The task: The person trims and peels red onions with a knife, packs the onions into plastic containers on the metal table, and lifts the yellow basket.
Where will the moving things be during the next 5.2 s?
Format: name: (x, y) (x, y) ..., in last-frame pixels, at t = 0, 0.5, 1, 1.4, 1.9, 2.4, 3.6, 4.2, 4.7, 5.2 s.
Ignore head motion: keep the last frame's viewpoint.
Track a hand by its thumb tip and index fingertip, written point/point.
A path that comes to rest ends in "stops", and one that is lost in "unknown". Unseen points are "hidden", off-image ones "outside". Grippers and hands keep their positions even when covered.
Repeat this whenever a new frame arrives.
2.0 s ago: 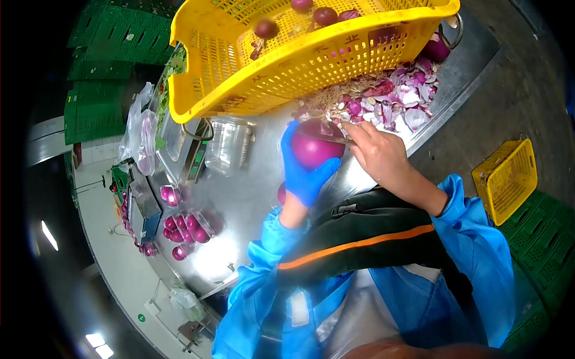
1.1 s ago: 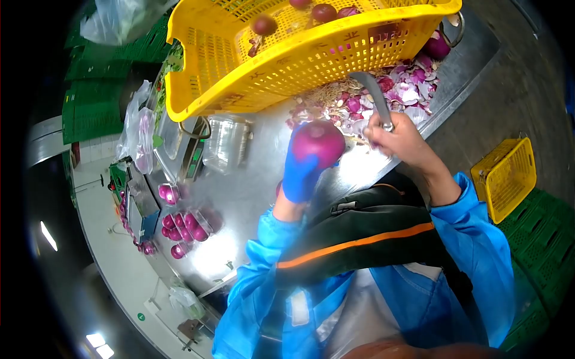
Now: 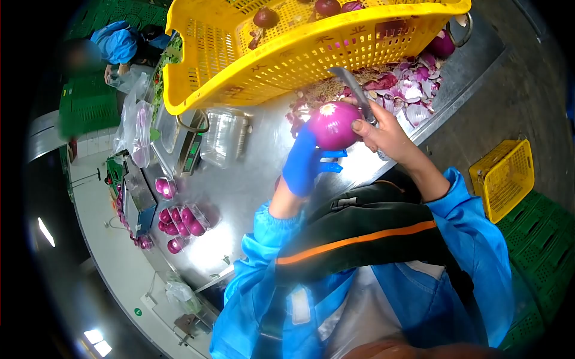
curved knife: (362, 101) (361, 110) (352, 93) (346, 100) (314, 141) (295, 170) (265, 199) (260, 199) (270, 184) (281, 152)
large red onion: (336, 126) (335, 129) (334, 136) (335, 134) (319, 168) (298, 182) (252, 211) (209, 189) (172, 187) (176, 185)
peeled red onion: (280, 187) (280, 187) (280, 187) (280, 187) (289, 188) (280, 203) (257, 218) (209, 203) (196, 198) (185, 192)
clear plastic container: hidden hidden hidden (279, 207) (279, 207) (279, 207) (264, 215) (216, 200) (177, 190) (188, 193)
left hand: (312, 129)/(328, 120) (344, 155)/(313, 107) (335, 150)/(319, 119) (329, 157)/(307, 133) (295, 195)/(279, 173) (284, 209)/(285, 202) (241, 215)/(239, 212) (221, 202)/(204, 197) (179, 183)/(166, 193) (238, 147)/(237, 145)
right hand: (351, 123)/(346, 103) (360, 114)/(350, 130) (348, 110)/(349, 108) (335, 129)/(340, 113) (321, 174)/(315, 143) (291, 194)/(294, 169) (269, 207)/(275, 203) (265, 207)/(268, 204) (274, 194)/(277, 191) (284, 166)/(288, 170)

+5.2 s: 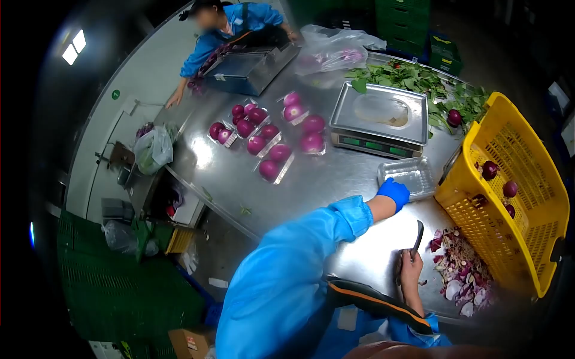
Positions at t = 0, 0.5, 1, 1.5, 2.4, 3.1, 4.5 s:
curved knife: (417, 244) (423, 264) (452, 273) (467, 288) (517, 278) (497, 288) (479, 283)
clear plastic container: (406, 178) (412, 177) (411, 272) stops
red onion: hidden hidden (533, 243) (520, 236) (535, 259) (479, 281) (460, 277)
left hand: (404, 202)/(402, 199) (408, 204)/(401, 201) (462, 248)/(477, 238) (519, 232)/(525, 232) (542, 263)/(535, 253) (480, 302)/(494, 266) (469, 295)/(479, 268)
right hand: (405, 251)/(402, 256) (413, 270)/(410, 272) (449, 278)/(445, 276) (466, 286)/(467, 282) (511, 289)/(523, 280) (486, 297)/(500, 281) (474, 289)/(486, 281)

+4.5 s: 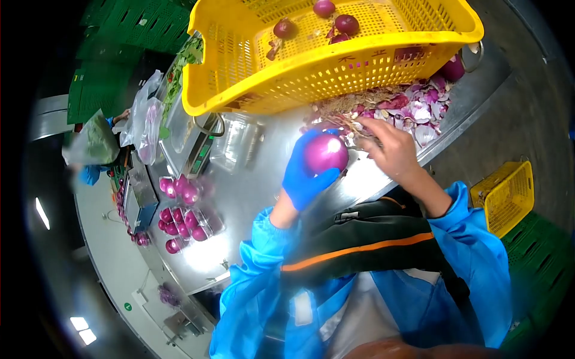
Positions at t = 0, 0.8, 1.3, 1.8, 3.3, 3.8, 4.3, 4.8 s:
curved knife: (358, 131) (377, 137) (388, 125) (399, 114) (401, 128) (399, 104) (363, 152) hidden
red onion: (326, 155) (314, 190) stops
bright purple onion: (358, 54) (358, 54) (358, 54) (356, 9) (336, 49) hidden hidden hidden
red onion with roots: (340, 39) (340, 39) (340, 39) (340, 39) (354, 10) (337, 95) (338, 169) (345, 154)
left hand: (339, 169)/(322, 130) (298, 39)/(296, 23) (358, 50)/(368, 40) (361, 15)/outside (356, 20)/(356, 9) (334, 111)/(333, 71) (334, 173)/(334, 141) (354, 167)/(343, 132)
right hand: (363, 141)/(361, 120) (377, 145)/(377, 138) (388, 133)/(386, 122) (394, 118)/(397, 121) (395, 128)/(398, 126) (399, 118)/(399, 100) (372, 152)/(370, 145) (352, 164)/(354, 135)

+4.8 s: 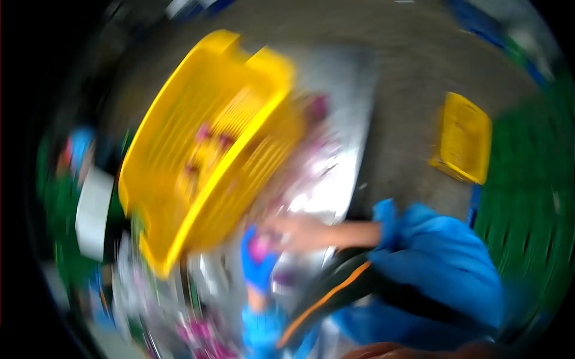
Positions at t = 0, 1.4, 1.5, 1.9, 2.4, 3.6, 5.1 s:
curved knife: hidden hidden (302, 219) (281, 250) (277, 243) hidden hidden
red onion with roots: (261, 245) (293, 245) (282, 253) (262, 264) (255, 261) (291, 350) outside
left hand: (276, 248)/(256, 228) (296, 253)/(284, 228) (288, 257)/(278, 230) (281, 264)/(259, 243) (274, 265)/(255, 244) (294, 340)/(286, 336) (439, 357)/(434, 353)
right hand: (271, 248)/(263, 227) (305, 248)/(302, 233) (304, 237)/(295, 227) (296, 242)/(285, 237) (286, 232)/(273, 228) (143, 254)/(149, 255) outside

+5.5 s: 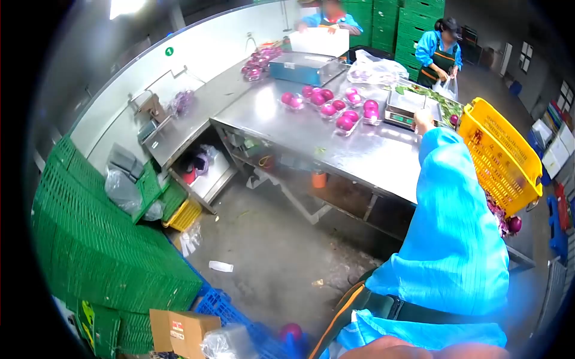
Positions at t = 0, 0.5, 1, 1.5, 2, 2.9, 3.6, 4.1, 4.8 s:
curved knife: hidden hidden hidden hidden (386, 220) (345, 319) (391, 285) (405, 257) hidden
red onion with roots: (290, 333) (329, 304) (342, 328) (338, 351) (330, 353) (343, 344) (383, 302) (397, 271) hidden
left hand: (287, 327)/(287, 322) (335, 302)/(327, 297) (343, 328)/(333, 325) (341, 351)/(330, 348) (334, 353)/(321, 348) (349, 344)/(334, 338) (390, 303)/(374, 296) (394, 281)/(376, 273) (364, 311)/(354, 309)
right hand: (413, 110)/(413, 116) (436, 118)/(436, 122) (352, 203)/(352, 205) (363, 190)/(365, 192) (367, 206)/(368, 205) (353, 326)/(358, 327) (388, 293)/(383, 296) (405, 264)/(398, 265) (366, 205)/(367, 204)

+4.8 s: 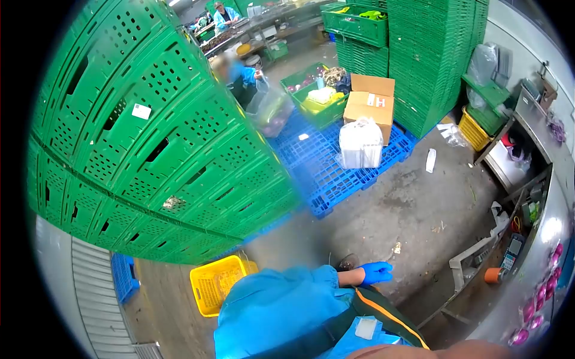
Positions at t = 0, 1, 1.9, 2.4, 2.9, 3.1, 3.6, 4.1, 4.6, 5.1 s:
curved knife: hidden (435, 306) (429, 308) (432, 316) (435, 311) (436, 314) (438, 326) (453, 353) (457, 356) (485, 307)
red onion with roots: hidden (428, 304) (413, 315) (416, 323) (419, 320) (420, 322) (423, 331) (445, 348) (451, 348) (470, 309)
left hand: (388, 278)/(390, 270) (386, 254)/(388, 248) (412, 291)/(412, 284) (414, 307)/(416, 298) (415, 305)/(413, 298) (416, 306)/(414, 298) (418, 314)/(421, 306) (473, 320)/(484, 313) (513, 341)/(517, 340) (454, 287)/(450, 289)
right hand: (474, 310)/(472, 311) (436, 300)/(427, 303) (414, 313)/(418, 314) (417, 322)/(422, 321) (420, 318)/(425, 316) (421, 321)/(426, 319) (423, 331)/(428, 329) (446, 349)/(446, 350) (453, 349)/(450, 352) (474, 309)/(477, 310)

